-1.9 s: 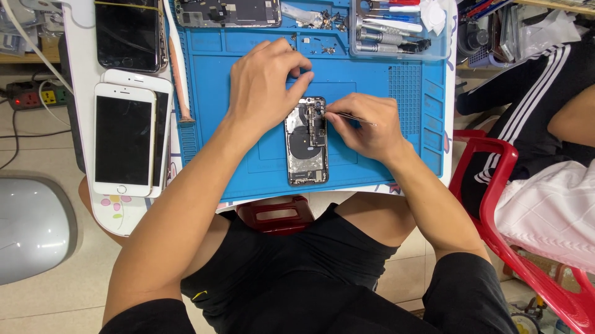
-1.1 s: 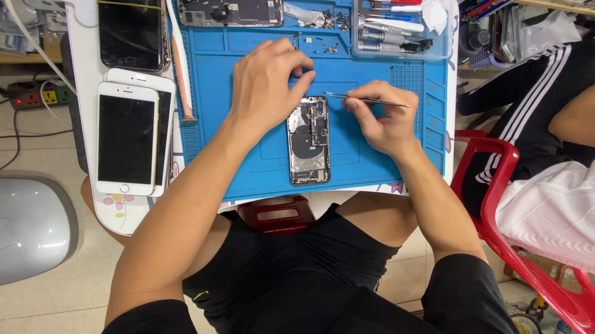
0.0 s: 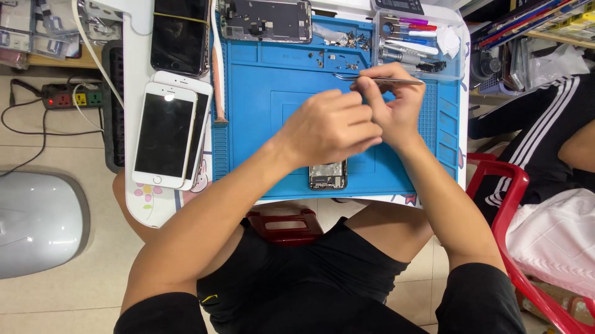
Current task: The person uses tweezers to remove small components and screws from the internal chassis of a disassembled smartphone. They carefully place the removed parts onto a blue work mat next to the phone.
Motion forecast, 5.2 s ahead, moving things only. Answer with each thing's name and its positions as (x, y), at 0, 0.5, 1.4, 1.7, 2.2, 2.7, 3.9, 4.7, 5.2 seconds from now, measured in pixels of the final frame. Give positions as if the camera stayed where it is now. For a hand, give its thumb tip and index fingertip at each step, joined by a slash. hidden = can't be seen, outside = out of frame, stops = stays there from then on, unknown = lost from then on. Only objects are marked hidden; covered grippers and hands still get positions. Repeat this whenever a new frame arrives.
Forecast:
curved metal tweezers: (381, 81) (300, 57) (428, 93) (413, 103) (386, 108) (355, 119) (356, 119) (358, 114) (394, 108)
tiny silver phone component: (335, 74) (269, 53) stops
left hand: (382, 135)/(368, 133) (377, 131)/(360, 134) (360, 105)/(358, 110) (340, 99)/(334, 93) (331, 114)/(325, 105) (325, 111)/(317, 109) (322, 129)/(325, 103) stops
right hand: (361, 75)/(360, 72) (285, 52)/(285, 58) (408, 82)/(407, 78) (404, 103)/(399, 104) (380, 124)/(374, 110) (371, 120)/(364, 124) (359, 115)/(351, 108) (359, 120)/(360, 115) (390, 107)/(402, 106)

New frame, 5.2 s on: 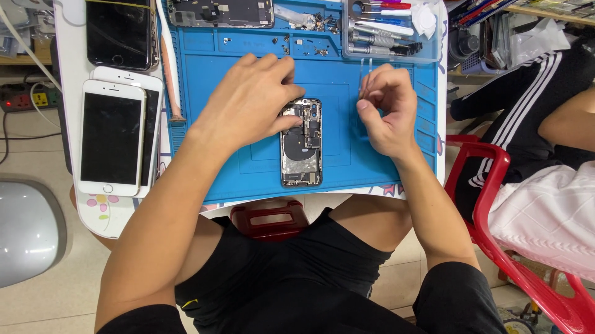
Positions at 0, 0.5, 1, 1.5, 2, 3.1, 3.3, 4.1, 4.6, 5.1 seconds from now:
curved metal tweezers: (365, 96) (376, 84) (392, 86) (385, 85) (385, 85) (376, 88) (374, 90) (344, 88) (337, 95) (335, 95)
left hand: (296, 123)/(295, 94) (305, 126)/(291, 95) (309, 129)/(300, 90) (310, 128)/(294, 89) (307, 136)/(297, 87) (309, 138)/(294, 90) (309, 138)/(299, 84) (310, 137)/(296, 75) (310, 138)/(298, 76) (309, 137)/(300, 69)
right hand: (361, 96)/(374, 94) (388, 80)/(372, 72) (379, 87)/(370, 70) (370, 87)/(360, 78) (369, 88)/(360, 77) (361, 91)/(352, 82) (358, 90)/(350, 82) (327, 88)/(323, 87) (321, 93)/(318, 90) (321, 92)/(316, 88)

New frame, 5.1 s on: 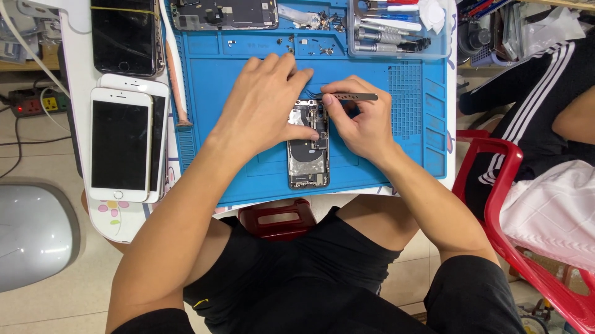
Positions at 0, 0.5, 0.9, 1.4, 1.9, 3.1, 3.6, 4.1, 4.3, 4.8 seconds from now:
curved metal tweezers: (342, 96) (341, 96) (343, 95) (343, 95) (355, 90) (358, 89) (362, 88) (366, 95) (360, 98) (357, 115)
left hand: (316, 138)/(306, 70) (316, 139)/(308, 70) (316, 139)/(308, 70) (317, 139)/(308, 70) (316, 139)/(309, 68) (316, 140)/(308, 73) (316, 139)/(308, 72) (311, 128)/(305, 86) (302, 107)/(304, 100) (294, 97)/(286, 106)
right hand: (327, 93)/(322, 89) (326, 94)/(322, 90) (327, 93)/(322, 90) (327, 93)/(323, 89) (339, 86)/(333, 85) (342, 85)/(338, 83) (344, 85)/(341, 83) (345, 92)/(343, 91) (344, 94)/(336, 95) (342, 104)/(339, 105)

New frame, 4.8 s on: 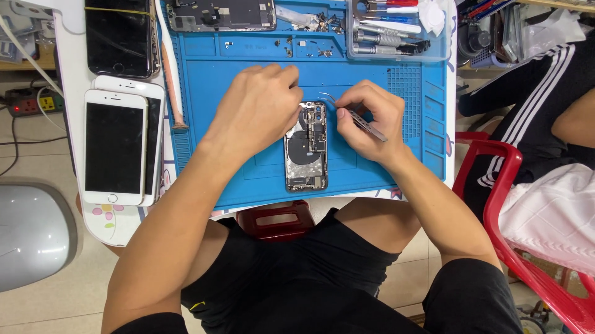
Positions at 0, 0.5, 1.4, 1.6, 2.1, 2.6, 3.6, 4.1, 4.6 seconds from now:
curved metal tweezers: (355, 118) (356, 127) (348, 138) (350, 133) (354, 122) (353, 124) (353, 136) (351, 138) (348, 145)
left hand: (292, 99)/(283, 108) (302, 117)/(286, 103) (297, 118)/(291, 99) (297, 119)/(292, 99) (296, 119)/(291, 100) (307, 134)/(291, 101) stops
right hand: (340, 107)/(338, 108) (339, 119)/(338, 119) (332, 128)/(332, 130) (333, 125)/(333, 128) (335, 117)/(335, 120) (332, 119)/(334, 121) (332, 128)/(333, 131) (330, 129)/(330, 132) (330, 129)/(329, 135)

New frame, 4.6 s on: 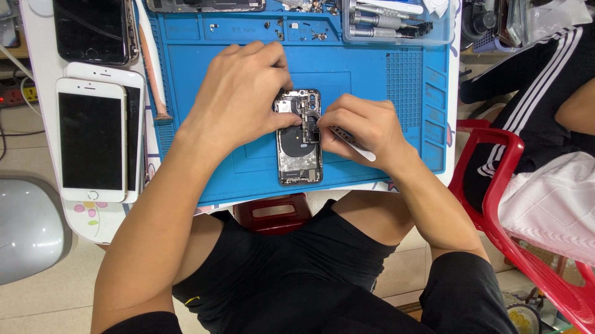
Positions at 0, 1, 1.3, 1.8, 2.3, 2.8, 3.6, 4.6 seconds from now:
curved metal tweezers: (343, 136) (343, 128) (345, 127) (347, 126) (346, 124) (350, 113) (353, 111) (346, 128)
right hand: (324, 119)/(323, 126) (321, 120)/(324, 125) (323, 118)/(328, 121) (322, 121)/(329, 121) (321, 122)/(328, 119) (322, 115)/(335, 110) (325, 110)/(337, 110) (319, 124)/(330, 128)

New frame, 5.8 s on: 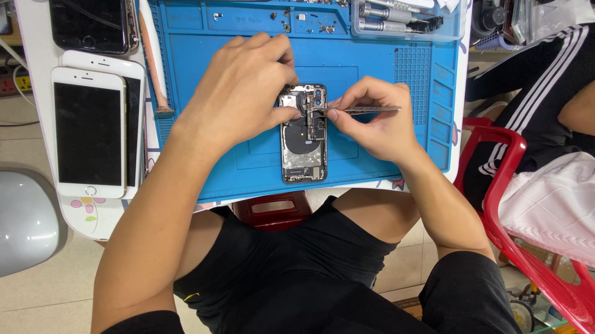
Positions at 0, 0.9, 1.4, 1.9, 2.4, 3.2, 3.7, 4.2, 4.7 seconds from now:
curved metal tweezers: (358, 109) (360, 101) (361, 94) (360, 92) (359, 90) stops
left hand: (294, 116)/(288, 86) (297, 112)/(289, 84) (294, 102)/(288, 84) (293, 87)/(285, 86) (276, 84)/(278, 97) (294, 83)/(301, 92) (297, 96)/(305, 85) stops
right hand: (328, 110)/(341, 110) (330, 102)/(342, 99) (336, 88)/(341, 90) (337, 87)/(339, 89) stops

